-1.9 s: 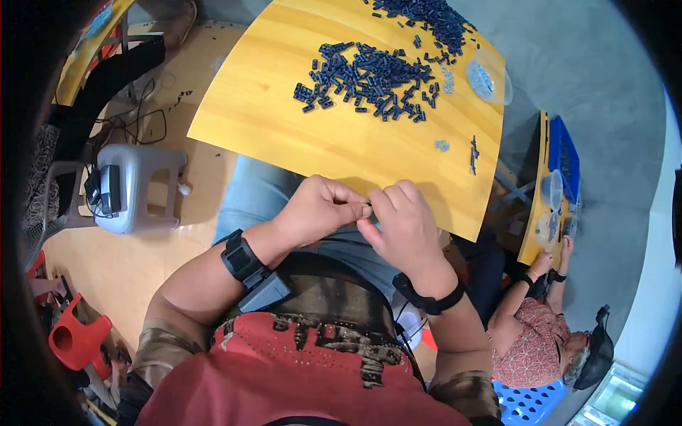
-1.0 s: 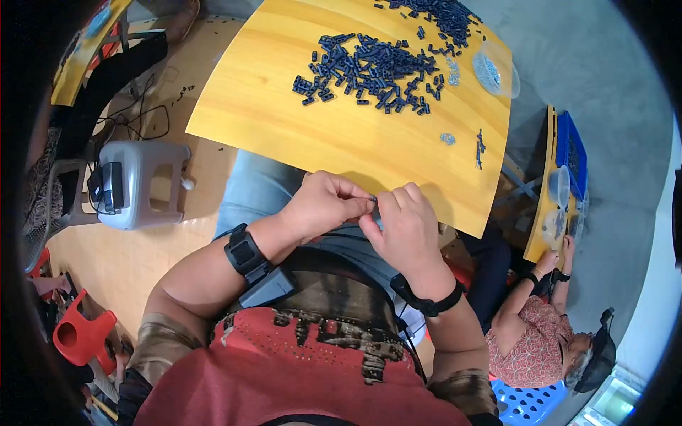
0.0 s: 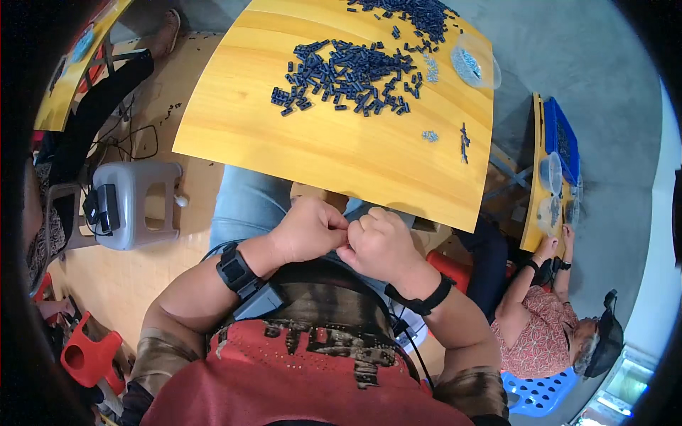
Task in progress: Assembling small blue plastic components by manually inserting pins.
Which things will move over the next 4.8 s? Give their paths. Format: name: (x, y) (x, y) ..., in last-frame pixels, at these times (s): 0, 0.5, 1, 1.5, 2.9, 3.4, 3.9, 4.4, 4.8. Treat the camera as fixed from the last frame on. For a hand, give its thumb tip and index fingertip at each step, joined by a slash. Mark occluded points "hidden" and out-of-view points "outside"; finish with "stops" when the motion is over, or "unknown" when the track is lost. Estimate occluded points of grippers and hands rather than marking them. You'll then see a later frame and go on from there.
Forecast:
small dark blue plastic housing: hidden hidden hidden hidden hidden (395, 125) (395, 139) (391, 153) (370, 167)
left hand: (343, 234)/(344, 236) (334, 234)/(339, 232) (347, 216)/(345, 224) (341, 206)/(346, 212) (335, 168)/(345, 173) (337, 167)/(349, 172) (338, 166)/(349, 172) (340, 170)/(349, 174) (358, 180)/(361, 175)
right hand: (345, 249)/(358, 242) (334, 250)/(350, 240) (345, 232)/(359, 220) (399, 247)/(405, 237) (408, 122)/(407, 118) (398, 132)/(399, 125) (402, 150)/(396, 138) (388, 166)/(392, 156) (372, 176)/(375, 165)

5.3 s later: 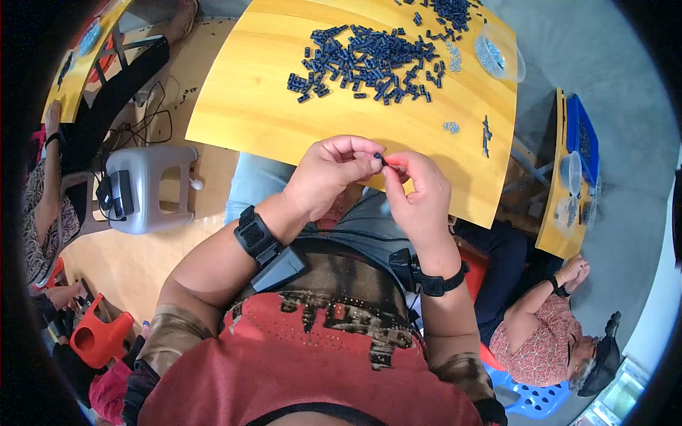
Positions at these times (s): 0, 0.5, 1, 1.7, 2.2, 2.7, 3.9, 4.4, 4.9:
small dark blue plastic housing: (379, 159) (382, 162) (386, 169) (376, 162) (375, 163) (375, 164) (362, 165) stops
left hand: (370, 164)/(375, 157) (375, 166)/(381, 145) (371, 159)/(381, 162) (367, 166)/(371, 169) (367, 165)/(369, 171) (369, 167)/(369, 172) (353, 164)/(357, 169) stops
right hand: (386, 173)/(390, 163) (381, 180)/(388, 162) (382, 183)/(390, 167) (411, 173)/(419, 162) (446, 138)/(448, 135) (449, 141)/(451, 139) (422, 160)/(428, 153) (437, 160)/(441, 157) (432, 151)/(436, 151)

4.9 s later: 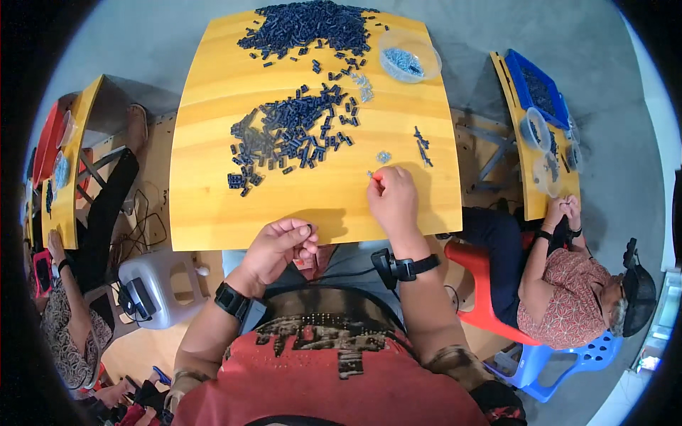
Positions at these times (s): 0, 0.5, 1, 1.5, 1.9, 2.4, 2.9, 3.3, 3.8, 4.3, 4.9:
small dark blue plastic housing: (310, 228) (309, 227) (310, 229) (312, 224) (312, 226) (315, 227) (316, 227) (318, 232) (324, 243) (325, 258) (326, 262)
tiny silver metal spring: (370, 174) (373, 174) (375, 174) (365, 175) (356, 175) (344, 176) (348, 174) (350, 177) (324, 244) (321, 261) hidden
left hand: (302, 230)/(309, 233) (302, 230)/(308, 232) (301, 231)/(309, 232) (305, 229)/(310, 228) (306, 232)/(313, 230) (307, 232)/(315, 232) (308, 231)/(317, 232) (311, 235)/(319, 234) (318, 251)/(324, 247) (322, 265)/(327, 261) (322, 268)/(328, 261)
right hand: (375, 184)/(377, 183) (372, 182)/(378, 180) (379, 181)/(382, 180) (354, 219)/(354, 212) (341, 202)/(340, 198) (376, 184)/(377, 181) (352, 181)/(354, 175) (352, 184)/(355, 182) (332, 246)/(332, 243) (332, 266)/(329, 262) (335, 268)/(325, 266)

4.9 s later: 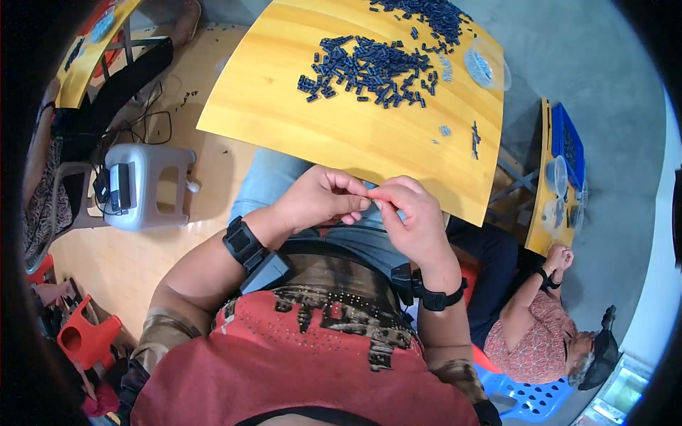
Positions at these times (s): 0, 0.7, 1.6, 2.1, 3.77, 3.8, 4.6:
small dark blue plastic housing: (369, 199) (369, 193) (368, 175) (381, 171) (367, 156) (367, 156) (365, 151)
left hand: (364, 203)/(370, 200) (360, 198)/(365, 202) (358, 179)/(363, 180) (376, 172)/(379, 176) (363, 159)/(365, 164) (362, 157)/(364, 162) (360, 153)/(362, 157)
right hand: (380, 207)/(374, 200) (377, 197)/(372, 185) (374, 188)/(378, 174) (376, 185)/(385, 164) (403, 161)/(408, 150) (414, 155)/(418, 145) (419, 113)/(418, 109)

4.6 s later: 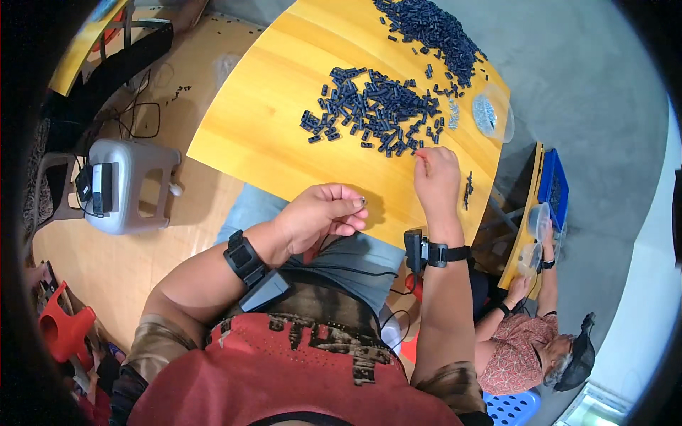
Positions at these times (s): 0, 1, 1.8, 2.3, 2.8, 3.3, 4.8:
small dark blue plastic housing: (362, 200) (362, 201) (362, 203) (363, 204) (367, 225) (372, 238) (368, 243)
thin dark plastic pin: hidden hidden (413, 169) (409, 184) (382, 223) (380, 239) (372, 243)
left hand: (357, 202)/(358, 206) (356, 203)/(358, 207) (357, 204)/(358, 207) (356, 205)/(358, 210) (362, 227)/(362, 226) (366, 243)/(364, 241) (360, 250)/(361, 247)
right hand: (420, 160)/(419, 156) (411, 178)/(410, 171) (415, 176)/(413, 169) (406, 191)/(409, 187) (384, 228)/(385, 216) (384, 241)/(385, 233) (374, 244)/(375, 243)

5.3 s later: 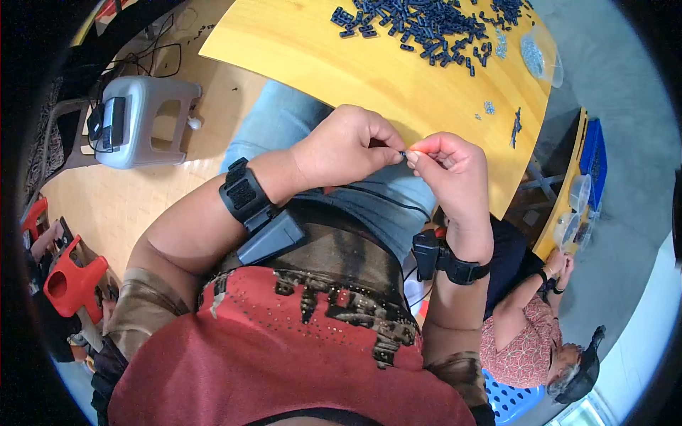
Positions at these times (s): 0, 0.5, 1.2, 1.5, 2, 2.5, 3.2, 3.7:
small dark blue plastic housing: (402, 154) (400, 140) (406, 127) (403, 127) (397, 132) (397, 130) (398, 137) (396, 154)
thin dark plastic pin: (406, 154) (408, 143) (410, 125) (407, 125) (400, 130) hidden hidden hidden
left hand: (393, 159)/(394, 160) (394, 144)/(393, 151) (402, 129)/(402, 134) (400, 127)/(401, 133) (397, 135)/(393, 148) (391, 133)/(391, 144) (395, 142)/(390, 155) (389, 164)/(389, 169)
right hand: (409, 156)/(411, 154) (405, 144)/(406, 139) (396, 150)/(410, 113) (397, 146)/(410, 113) (390, 154)/(402, 121) (391, 152)/(401, 118) (393, 159)/(403, 131) (389, 174)/(406, 168)

